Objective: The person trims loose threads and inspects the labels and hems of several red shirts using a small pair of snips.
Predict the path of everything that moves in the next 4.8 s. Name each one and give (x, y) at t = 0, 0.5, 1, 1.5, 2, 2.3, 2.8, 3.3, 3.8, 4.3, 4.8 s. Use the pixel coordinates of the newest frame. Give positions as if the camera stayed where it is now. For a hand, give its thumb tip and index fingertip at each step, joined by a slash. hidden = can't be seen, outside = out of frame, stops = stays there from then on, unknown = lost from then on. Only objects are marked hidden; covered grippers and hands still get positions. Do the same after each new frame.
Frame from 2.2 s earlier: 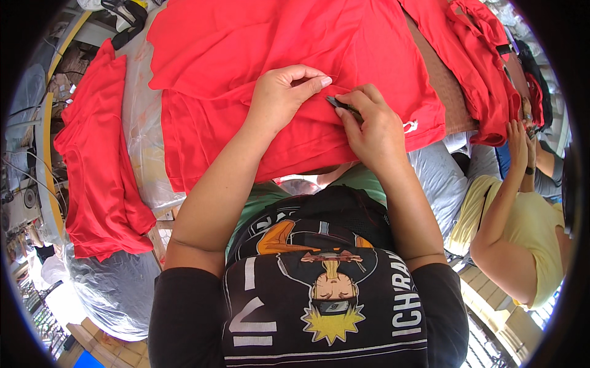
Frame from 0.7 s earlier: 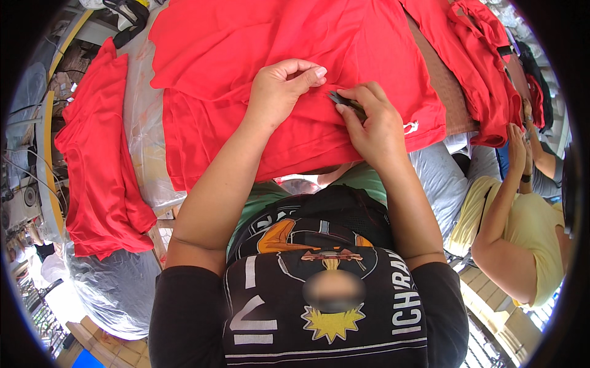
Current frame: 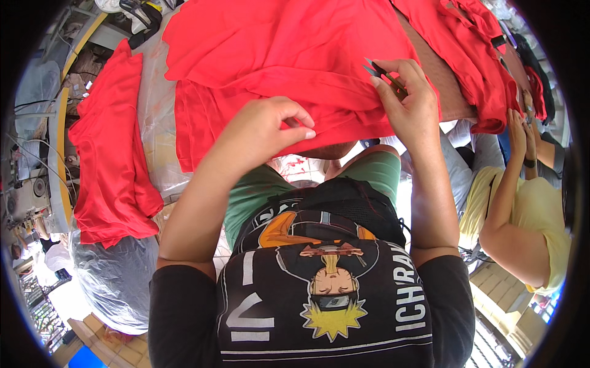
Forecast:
small thread snips: (387, 79) (421, 53) (453, 68) (424, 70) (333, 63) (344, 66) (302, 96) (442, 53) (410, 56) (370, 79) (386, 84)
red shirt with logo patch: (290, 53) (290, 53) (290, 53) (290, 53) (290, 53) (293, 45) (316, 39) (296, 56) (288, 66) (281, 71) (286, 67)
left hand: (306, 137)/(304, 125) (263, 188)/(260, 178) (268, 183)/(269, 167) (317, 154)/(316, 144) (222, 108)/(211, 76) (247, 100)/(237, 58) (266, 94)/(272, 67) (265, 164)/(270, 155) outside (283, 304)/(302, 281) (278, 194)/(275, 184)
right hand: (377, 80)/(380, 65) (422, 55)/(419, 35) (450, 70)/(445, 58) (416, 73)/(411, 58) (319, 78)/(327, 59) (334, 72)/(340, 59) (297, 110)/(299, 63) (431, 52)/(427, 36) (395, 50)/(395, 46) (368, 85)/(368, 77) (373, 84)/(374, 79)

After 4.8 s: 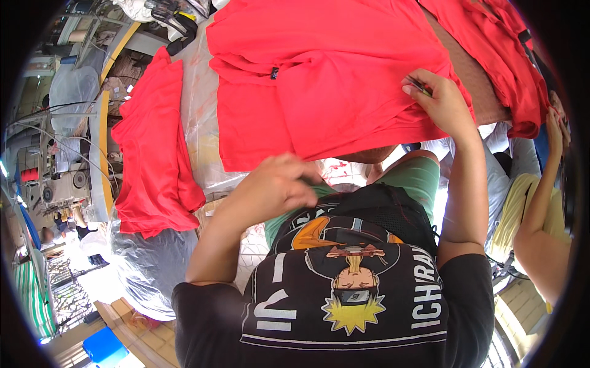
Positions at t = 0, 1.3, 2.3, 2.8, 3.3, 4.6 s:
small thread snips: (419, 86) (357, 82) (343, 108) (338, 101) (446, 47) (414, 73)
left hand: (315, 195)/(312, 185) (337, 120)/(341, 107) (311, 88)/(317, 91) (308, 107)/(314, 111) (301, 151)/(300, 140) (266, 100)/(263, 92)
right hand: (407, 87)/(408, 81) (345, 88)/(347, 76) (341, 113)/(341, 103) (336, 105)/(335, 95) (434, 64)/(429, 33) (401, 79)/(396, 77)

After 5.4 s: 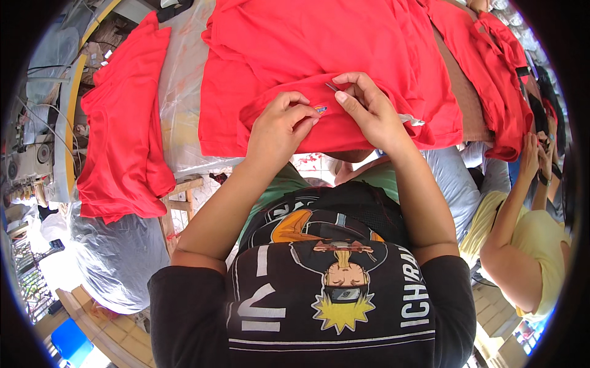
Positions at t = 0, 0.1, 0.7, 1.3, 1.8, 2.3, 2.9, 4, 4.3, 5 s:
small thread snips: (339, 92) (338, 92) (325, 112) (335, 109) (331, 117) (333, 117) (367, 88) (446, 67) (389, 41) (456, 46)
red shirt with logo patch: (320, 72) (318, 72) (317, 71) (318, 73) (317, 72) (318, 72) (320, 69) (259, 36) (263, 35) hidden
left hand: (313, 122)/(315, 112) (311, 116)/(312, 108) (299, 98)/(302, 95) (307, 134)/(303, 118) (298, 118)/(295, 111) (293, 116)/(293, 114) (166, 92)/(215, 117) (240, 90)/(225, 70) (235, 117)/(228, 98) unknown
right hand: (337, 97)/(336, 88) (335, 99)/(336, 88) (323, 117)/(322, 106) (328, 118)/(326, 104) (328, 126)/(325, 111) (330, 125)/(329, 112) (358, 93)/(361, 76) (433, 58)/(429, 51) (384, 46)/(390, 22) unknown

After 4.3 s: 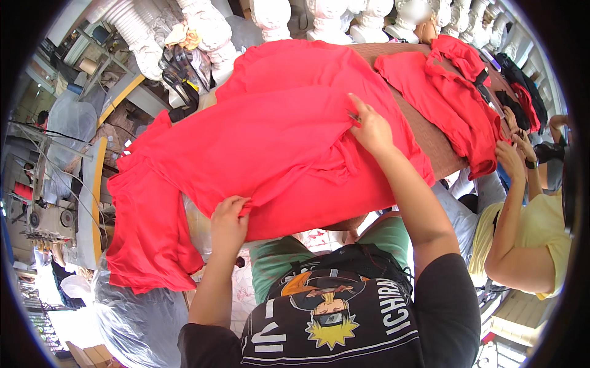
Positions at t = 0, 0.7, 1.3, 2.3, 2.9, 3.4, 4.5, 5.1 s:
small thread snips: (356, 119) (399, 110) (476, 101) (355, 161) (352, 168) (353, 203) (342, 184) (450, 99)
red shirt with logo patch: (258, 143) (216, 55) (252, 186) (285, 141) (291, 143) (290, 145) stops
right hand: (353, 125)/(353, 101) outside (452, 104)/(446, 75) (347, 167)/(344, 157) (343, 172)/(344, 165) (348, 209)/(345, 198) (347, 187)/(340, 178) (434, 97)/(431, 72)

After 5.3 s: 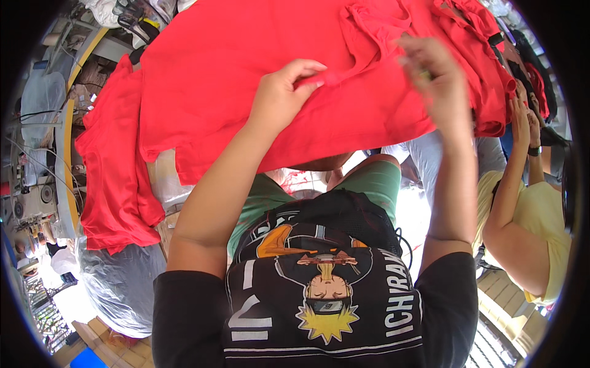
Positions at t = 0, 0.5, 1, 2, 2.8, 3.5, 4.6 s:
small thread snips: (419, 70) (351, 89) (360, 87) (362, 87) (356, 99) (374, 117) (360, 130)
red shirt with logo patch: (267, 60) (268, 56) (264, 60) (267, 57) (267, 61) (259, 68) (259, 70)
left hand: (318, 83)/(320, 66) (307, 100)/(306, 84) (320, 107)/(318, 93) (327, 98)/(311, 84) (327, 101)/(324, 95) (328, 114)/(327, 112) (330, 124)/(330, 122)
right hand: (402, 59)/(397, 39) (323, 97)/(316, 78) (331, 89)/(328, 93) (327, 89)/(325, 84) (334, 105)/(342, 96) (359, 129)/(365, 122) (347, 143)/(351, 132)

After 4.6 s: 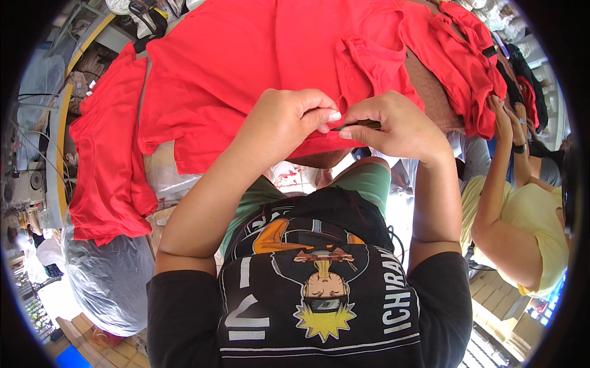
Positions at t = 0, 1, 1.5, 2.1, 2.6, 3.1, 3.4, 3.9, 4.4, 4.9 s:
small thread snips: (360, 125) (338, 106) (393, 91) (339, 108) (332, 129) (342, 125) (347, 124) (364, 107) (347, 107) (348, 108)
red shirt with logo patch: (269, 63) (272, 58) (282, 66) (281, 49) (269, 43) (272, 45) stops
left hand: (332, 117)/(332, 116) (316, 90)/(319, 81) (310, 163)/(328, 136) (314, 111)/(315, 92) (297, 88)/(298, 76) (292, 94)/(303, 74) (301, 103)/(310, 79) (292, 93)/(298, 75) (303, 105)/(302, 80) (306, 109)/(303, 81)
right hand: (347, 136)/(351, 127) (327, 116)/(346, 109) (383, 96)/(396, 86) (328, 118)/(330, 97) (331, 122)/(328, 107) (340, 118)/(328, 92) (336, 115)/(328, 98) (343, 119)/(355, 94) (336, 117)/(344, 96) (340, 116)/(345, 95)

